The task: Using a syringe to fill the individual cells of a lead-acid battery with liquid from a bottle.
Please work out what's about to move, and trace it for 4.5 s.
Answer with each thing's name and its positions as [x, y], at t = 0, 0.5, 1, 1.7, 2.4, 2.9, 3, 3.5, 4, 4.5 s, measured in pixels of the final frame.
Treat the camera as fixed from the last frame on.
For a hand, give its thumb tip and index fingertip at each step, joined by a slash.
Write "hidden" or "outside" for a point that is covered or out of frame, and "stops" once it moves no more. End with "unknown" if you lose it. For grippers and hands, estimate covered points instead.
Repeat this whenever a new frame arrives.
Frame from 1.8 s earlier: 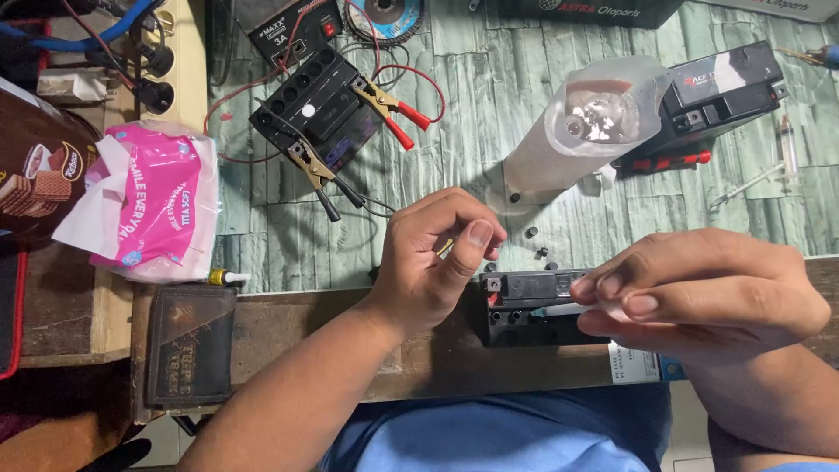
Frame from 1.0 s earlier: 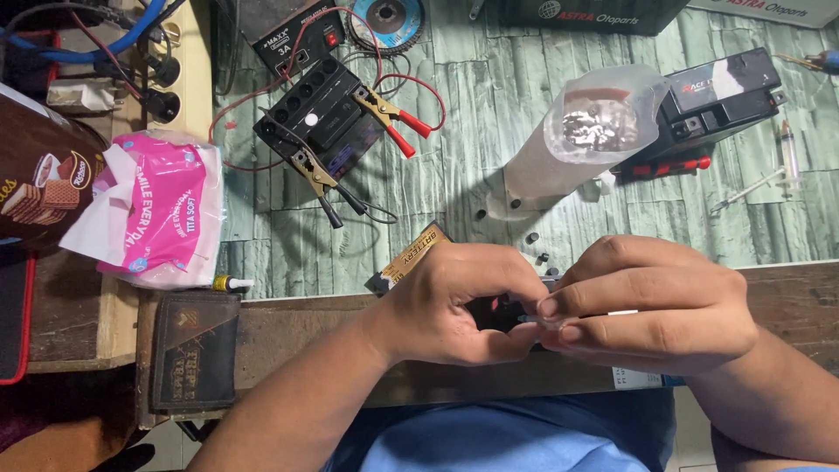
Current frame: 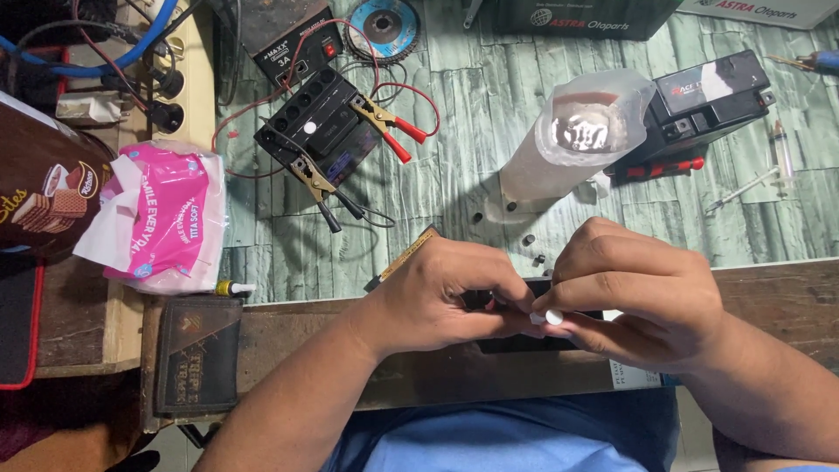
clear syringe with white plunger: [539, 317] [545, 319] [549, 320] stops
right hand: [548, 323]/[541, 305] [561, 325]/[560, 306] [574, 328]/[574, 308] [588, 330]/[591, 306] [602, 326]/[605, 301] [619, 328]/[618, 309] stops

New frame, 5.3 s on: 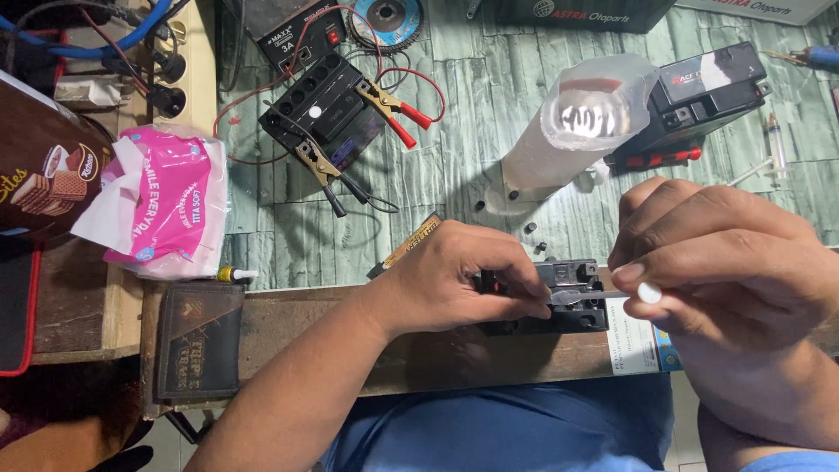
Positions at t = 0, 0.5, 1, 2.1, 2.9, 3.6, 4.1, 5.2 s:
clear syringe with white plunger: [565, 298] [572, 305] [603, 309] [722, 5] [693, 15] [699, 7] [694, 10] [698, 21]
left hand: [544, 317]/[534, 300] [549, 322]/[541, 305] [567, 320]/[564, 307] [686, 65]/[697, 29] [661, 71]/[676, 35] [664, 72]/[676, 32] [658, 72]/[672, 30] [670, 66]/[686, 28]
right hand: [628, 299]/[629, 279] [643, 301]/[638, 279] [714, 310]/[705, 290] [673, 57]/outside [660, 47]/outside [670, 42]/outside [669, 44]/outside [676, 39]/[730, 2]

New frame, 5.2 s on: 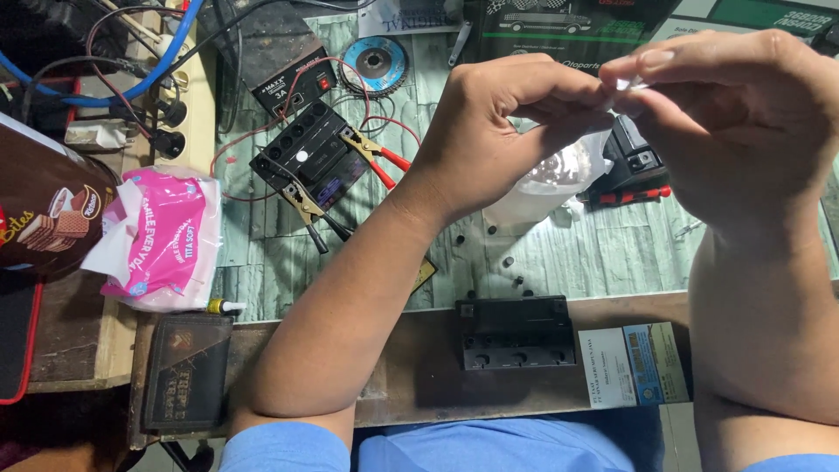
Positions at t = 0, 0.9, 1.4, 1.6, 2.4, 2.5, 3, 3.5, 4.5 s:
clear syringe with white plunger: [627, 87] [574, 298] [543, 336] [542, 332] [528, 324] [530, 326] [534, 329] [539, 330] [541, 331]
left hand: [605, 125]/[614, 95] [548, 315]/[564, 295] [532, 354]/[533, 330] [530, 347]/[534, 328] [512, 339]/[521, 319] [512, 340]/[522, 320] [517, 343]/[523, 328] [515, 340]/[523, 327] [521, 346]/[523, 332]
right hand: [613, 99]/[655, 71] [605, 304]/[620, 289] [565, 341]/[571, 325] [555, 337]/[566, 323] [543, 338]/[547, 332] [546, 339]/[551, 327] [552, 340]/[574, 328] [567, 338]/[594, 323] [594, 322]/[646, 313]

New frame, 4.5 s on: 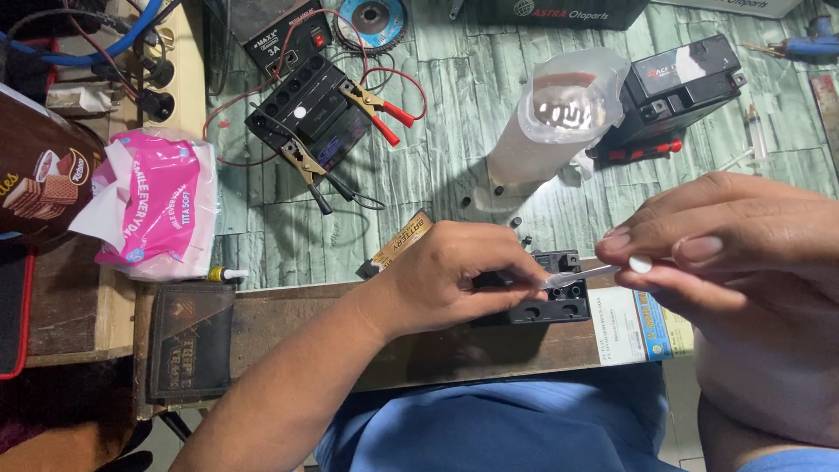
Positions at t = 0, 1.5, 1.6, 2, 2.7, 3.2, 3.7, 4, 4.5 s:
clear syringe with white plunger: [564, 279] [682, 207] [766, 142] [696, 28] [665, 21] [659, 22] [650, 20] [658, 49] [722, 257]
left hand: [539, 299]/[542, 284] [648, 228]/[673, 207] [689, 177]/[719, 142] [650, 71]/[668, 32] [627, 63]/[641, 27] [630, 61]/[642, 30] [631, 65]/[648, 27] [650, 73]/[669, 35] [669, 260]/[696, 227]

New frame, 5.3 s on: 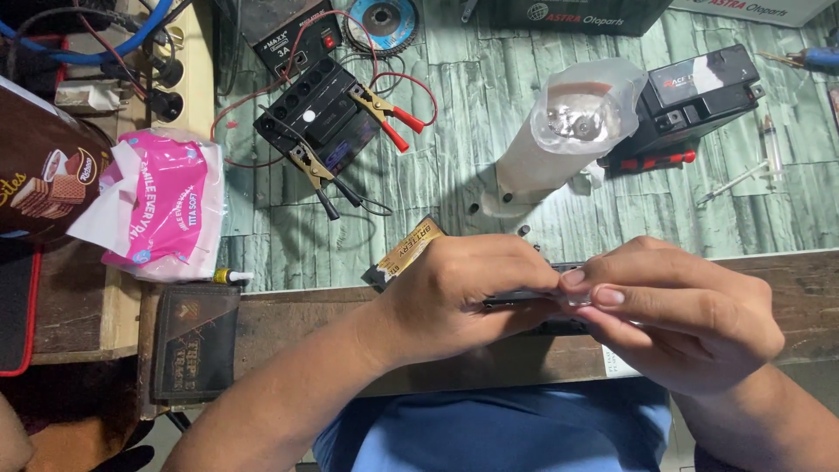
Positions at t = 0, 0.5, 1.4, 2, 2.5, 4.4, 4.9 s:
clear syringe with white plunger: [564, 298] [555, 305] [564, 302] [570, 302] [571, 300] [756, 188] [708, 42]
left hand: [560, 316]/[564, 292] [543, 311]/[554, 298] [542, 313]/[549, 300] [543, 316]/[550, 305] [543, 313]/[549, 305] [695, 211]/[708, 192] [660, 85]/[684, 49]
right hand: [578, 309]/[607, 289] [572, 320]/[581, 309] [589, 314]/[614, 297] [614, 308]/[650, 298] [630, 292]/[688, 305] [788, 262]/[772, 154] [667, 59]/outside

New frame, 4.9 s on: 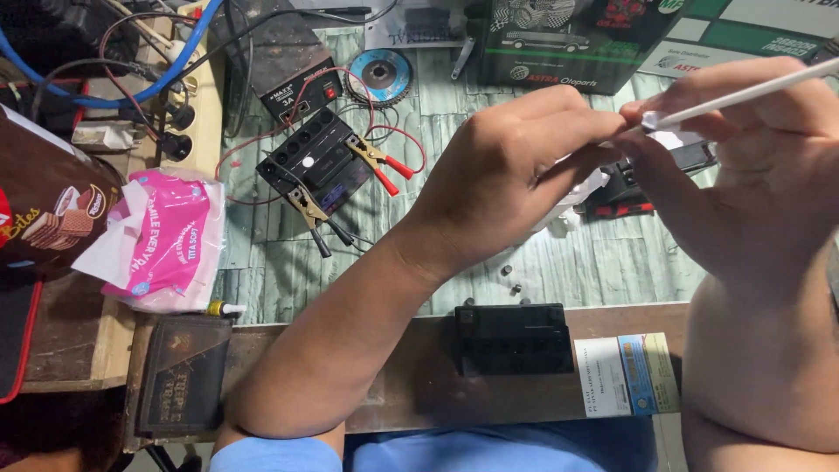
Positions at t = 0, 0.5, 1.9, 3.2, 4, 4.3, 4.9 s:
clear syringe with white plunger: [649, 122] [622, 121] [622, 123] [657, 172] [581, 333] [547, 335] [522, 336]
left hand: [612, 155]/[628, 129] [597, 152]/[612, 130] [601, 155]/[616, 135] [626, 206]/[642, 181] [549, 346]/[557, 335] [536, 350]/[541, 335] [516, 347]/[524, 326]
right hand: [621, 130]/[711, 84] [611, 132]/[775, 47] [625, 138]/[716, 77] [652, 176]/[721, 157] [571, 335]/[614, 321] [549, 339]/[576, 326] [535, 349]/[542, 328]

